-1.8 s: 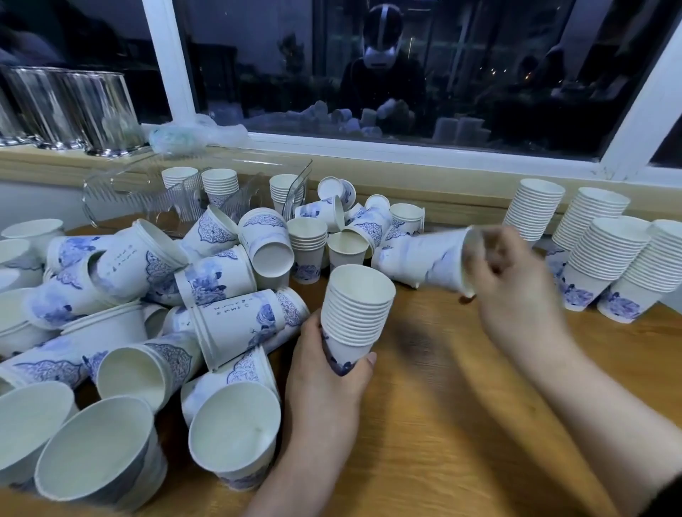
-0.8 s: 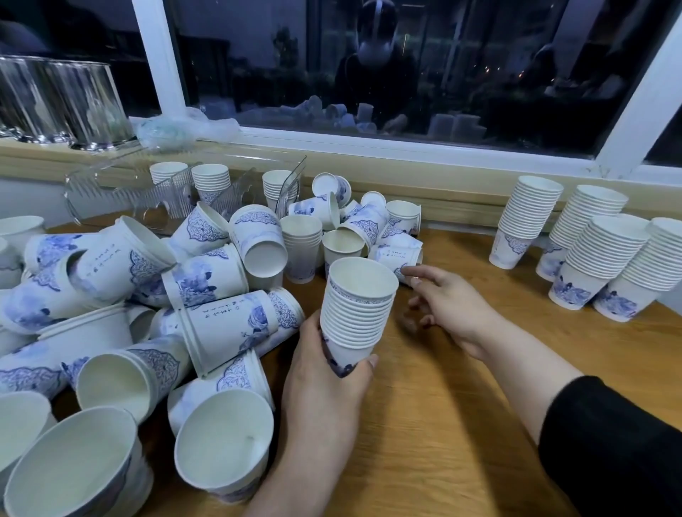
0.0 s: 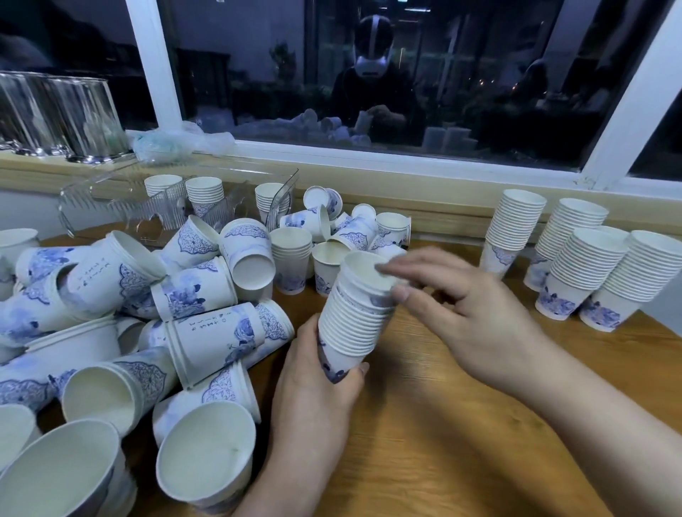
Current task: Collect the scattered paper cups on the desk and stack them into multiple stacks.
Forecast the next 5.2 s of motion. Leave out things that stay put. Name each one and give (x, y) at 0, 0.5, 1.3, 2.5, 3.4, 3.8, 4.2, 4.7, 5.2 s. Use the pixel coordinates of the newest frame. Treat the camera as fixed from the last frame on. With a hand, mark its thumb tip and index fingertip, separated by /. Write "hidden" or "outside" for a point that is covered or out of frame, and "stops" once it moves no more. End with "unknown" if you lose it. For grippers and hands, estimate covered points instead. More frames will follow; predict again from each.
tall stack of paper cups: (354, 323) (345, 309) (353, 304) (349, 288) (331, 287) (344, 289) (353, 295) (354, 286) (354, 287)
blue-patterned paper cup: (390, 252) (390, 252) (432, 262) hidden hidden hidden hidden hidden hidden
blue-patterned paper cup: hidden hidden (389, 261) (389, 261) (365, 277) (431, 243) (415, 204) hidden hidden
blue-patterned paper cup: (356, 233) (356, 233) (356, 233) (356, 233) (356, 233) (356, 233) (356, 233) (356, 233) (437, 199)
left hand: (367, 368)/(339, 317) (362, 356)/(334, 313) (376, 348)/(346, 312) (374, 332)/(344, 296) (360, 325)/(331, 297) (363, 332)/(341, 296) (366, 338)/(348, 297) (370, 333)/(348, 293) (372, 335)/(348, 293)
right hand: (397, 281)/(379, 269) (396, 275)/(415, 252) (429, 268)/(439, 262) (415, 268)/(416, 251) (360, 304)/(359, 259) (421, 243)/(435, 227) (428, 192)/(422, 187) (422, 257)/(441, 241) (466, 203)/(465, 196)

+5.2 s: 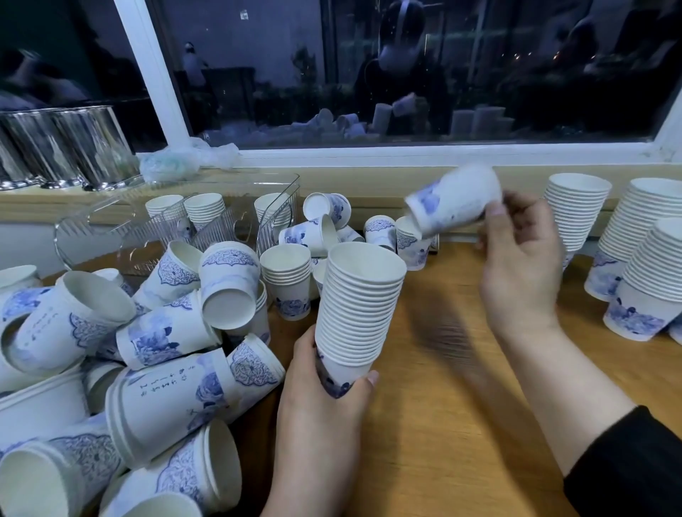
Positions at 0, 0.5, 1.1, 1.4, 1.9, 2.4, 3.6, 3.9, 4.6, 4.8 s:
tall stack of paper cups: (355, 318) (352, 310) (350, 307) (352, 307) (347, 300) (343, 301) (432, 321) (460, 315) (551, 233) (552, 233)
blue-patterned paper cup: (454, 199) (360, 245) hidden hidden hidden hidden hidden hidden hidden hidden
blue-patterned paper cup: (412, 243) (412, 243) (416, 239) (426, 208) (356, 234) hidden hidden hidden hidden hidden
blue-patterned paper cup: hidden hidden hidden (413, 236) (413, 236) (413, 236) (457, 245) hidden hidden hidden
left hand: (379, 379)/(347, 327) (373, 377)/(338, 327) (375, 372)/(336, 322) (374, 373)/(338, 320) (371, 372)/(336, 324) (379, 372)/(340, 326) (440, 407)/(413, 348) (482, 400)/(447, 348) (540, 297)/(521, 255) (540, 302)/(514, 247)
right hand: (496, 201)/(494, 192) (431, 222)/(408, 216) (425, 255)/(415, 248) (462, 209)/(469, 184) (423, 197)/(398, 195) (439, 248)/(431, 233) (510, 259)/(470, 241) (508, 363)/(522, 286) (548, 276)/(558, 247) (547, 275)/(553, 251)

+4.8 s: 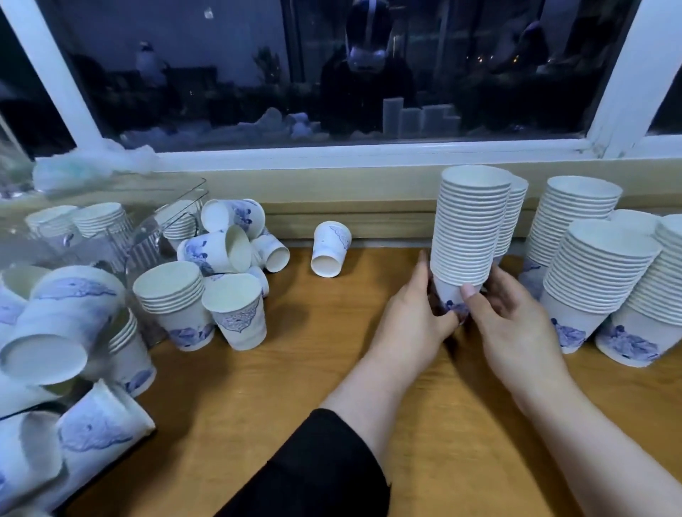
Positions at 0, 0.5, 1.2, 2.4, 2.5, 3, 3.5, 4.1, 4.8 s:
blue-patterned paper cup: (237, 311) (237, 311) (241, 304) (274, 312) (270, 310) (270, 309) (272, 310) (171, 376) (197, 366)
blue-patterned paper cup: (330, 248) (330, 248) (330, 248) (302, 254) (293, 253) (286, 258) (293, 275) (202, 334) hidden
short stack of paper cups: (178, 305) (178, 305) (178, 305) (178, 305) (178, 305) (178, 305) (178, 305) (178, 305) (255, 237)
left hand: (463, 316)/(437, 254) (297, 318)/(274, 296) (267, 309)/(236, 305) (303, 309)/(278, 278) (297, 303)/(273, 275) (300, 312)/(266, 271) (300, 309)/(258, 267) (203, 349)/(131, 331) (223, 351)/(156, 311)
right hand: (464, 286)/(468, 260) (423, 341)/(432, 353) (309, 252)/(336, 233) (291, 274)/(329, 227) (284, 285)/(321, 231) (305, 270)/(293, 259) (315, 268)/(293, 258) (244, 293)/(222, 260) (289, 246)/(290, 250)

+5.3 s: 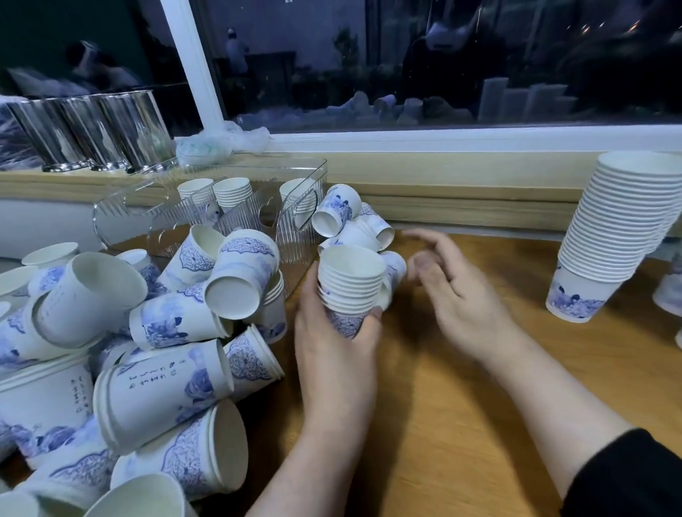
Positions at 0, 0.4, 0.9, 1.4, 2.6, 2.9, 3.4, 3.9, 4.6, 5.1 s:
blue-patterned paper cup: (347, 318) (337, 312) (359, 317) (340, 310) (325, 302) (325, 298) (346, 302) (336, 300) (333, 296) (365, 301)
blue-patterned paper cup: (391, 275) (410, 285) (401, 244) (345, 252) hidden hidden hidden hidden hidden hidden
blue-patterned paper cup: (353, 238) (353, 238) (353, 238) (353, 238) (325, 234) hidden hidden hidden hidden hidden
blue-patterned paper cup: (336, 210) (336, 210) (336, 210) (336, 210) (336, 210) (336, 210) (422, 196) (342, 228) hidden hidden
blue-patterned paper cup: (376, 227) (376, 227) (376, 227) (376, 227) (376, 227) (376, 227) (376, 227) (376, 227) (379, 221) (433, 191)
left hand: (376, 311)/(322, 261) (365, 301)/(310, 258) (378, 318)/(339, 255) (371, 300)/(320, 254) (355, 292)/(297, 253) (355, 288)/(297, 250) (372, 300)/(324, 246) (366, 293)/(314, 250) (366, 288)/(310, 249) (388, 308)/(347, 250)
right hand: (415, 257)/(400, 242) (428, 276)/(412, 252) (430, 245)/(414, 254) (430, 242)/(423, 244) (387, 248)/(383, 235) (363, 244)/(369, 225) (470, 200)/(462, 187) (409, 232)/(399, 227) (382, 232)/(393, 219) (435, 223)/(449, 200)

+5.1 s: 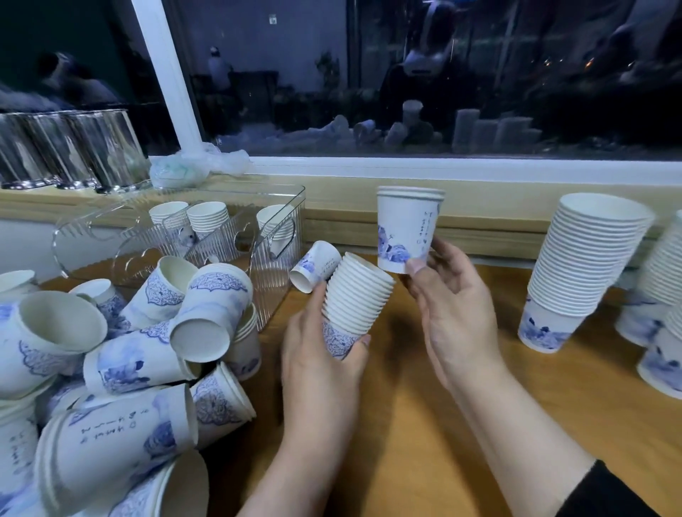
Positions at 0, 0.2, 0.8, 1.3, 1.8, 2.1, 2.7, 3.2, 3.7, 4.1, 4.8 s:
blue-patterned paper cup: (340, 339) (342, 341) (308, 338) (303, 333) (322, 335) (342, 339) (436, 326) (490, 300) (486, 295) stops
blue-patterned paper cup: (407, 229) (403, 236) (294, 263) hidden hidden hidden hidden hidden hidden hidden hidden
blue-patterned paper cup: (315, 267) (315, 267) (315, 267) (329, 256) (385, 176) (373, 243) (490, 246) hidden hidden hidden hidden
left hand: (365, 343)/(323, 284) (369, 340)/(327, 281) (339, 321)/(285, 284) (332, 318)/(276, 277) (351, 327)/(308, 275) (371, 335)/(330, 272) (462, 324)/(428, 273) (506, 302)/(478, 254) (462, 331)/(451, 296) (405, 345)/(411, 308) (81, 462)/outside
right hand: (409, 260)/(423, 237) (398, 278)/(413, 247) (385, 295)/(379, 284) (336, 266)/(342, 242) (440, 190)/(437, 175) (404, 238)/(385, 222) (586, 338)/(590, 321) (566, 332)/(575, 320) (514, 336)/(516, 357) (395, 431)/(401, 452) (189, 466)/(215, 398)

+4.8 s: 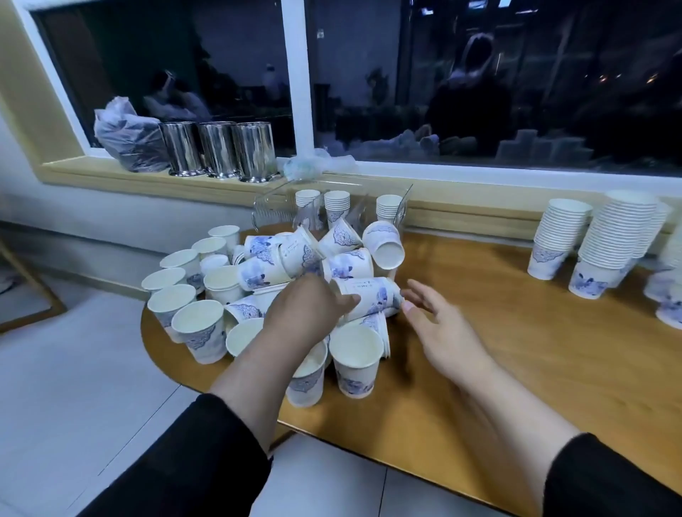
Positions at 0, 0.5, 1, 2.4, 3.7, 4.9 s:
few nested paper cups: (362, 297) (348, 243) (328, 283) (378, 368) (395, 348) (386, 324)
blue-patterned paper cup: (356, 359) (356, 359) (375, 361) (376, 356) hidden hidden
blue-patterned paper cup: (369, 330) (369, 330) (369, 330) (361, 327) (397, 324) hidden
blue-patterned paper cup: (382, 300) (382, 300) (382, 300) (382, 300) (461, 258) (390, 298)
left hand: (356, 295)/(328, 317) (360, 242)/(354, 247) (362, 287)/(317, 229) (400, 395)/(366, 341) (424, 359)/(392, 317) (409, 331)/(377, 292)
right hand: (405, 303)/(406, 281) (387, 277)/(379, 258) (388, 363)/(391, 360) (372, 326)/(382, 340) (495, 250)/(487, 249) (396, 210)/(394, 214)

